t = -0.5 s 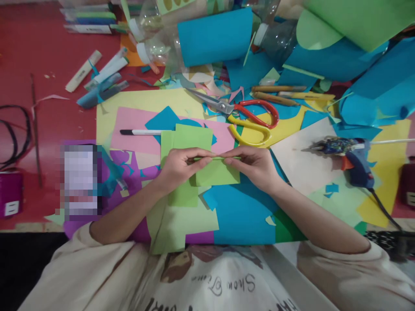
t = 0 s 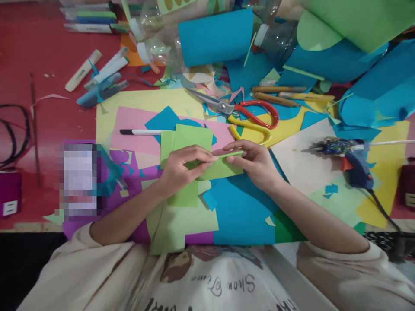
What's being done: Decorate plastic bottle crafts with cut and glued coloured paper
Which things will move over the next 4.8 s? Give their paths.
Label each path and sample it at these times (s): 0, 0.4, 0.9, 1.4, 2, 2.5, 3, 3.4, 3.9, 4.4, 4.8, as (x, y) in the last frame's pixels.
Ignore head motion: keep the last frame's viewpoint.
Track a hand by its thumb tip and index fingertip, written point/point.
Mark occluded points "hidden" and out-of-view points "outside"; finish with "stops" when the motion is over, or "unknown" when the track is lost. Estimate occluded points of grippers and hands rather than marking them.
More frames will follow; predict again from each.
small light green paper with rolled edge: (222, 166) (226, 164) (229, 162) (231, 160) (230, 165) (230, 159) (229, 161) (228, 168) (227, 163) stops
left hand: (213, 163)/(217, 165) (214, 164)/(217, 166) (220, 164)/(218, 161) (220, 167)/(217, 159) (225, 198)/(224, 139) (224, 188)/(222, 138) (225, 188)/(227, 143) (226, 205)/(232, 147) (224, 194)/(230, 147) stops
right hand: (222, 160)/(223, 152) (223, 154)/(225, 156) (220, 157)/(226, 155) (217, 153)/(221, 157) (214, 162)/(214, 162) (219, 156)/(227, 168) (212, 167)/(220, 168) (219, 172)/(212, 168) (217, 164)/(224, 171) (215, 168)/(220, 173) (216, 165)/(226, 176)

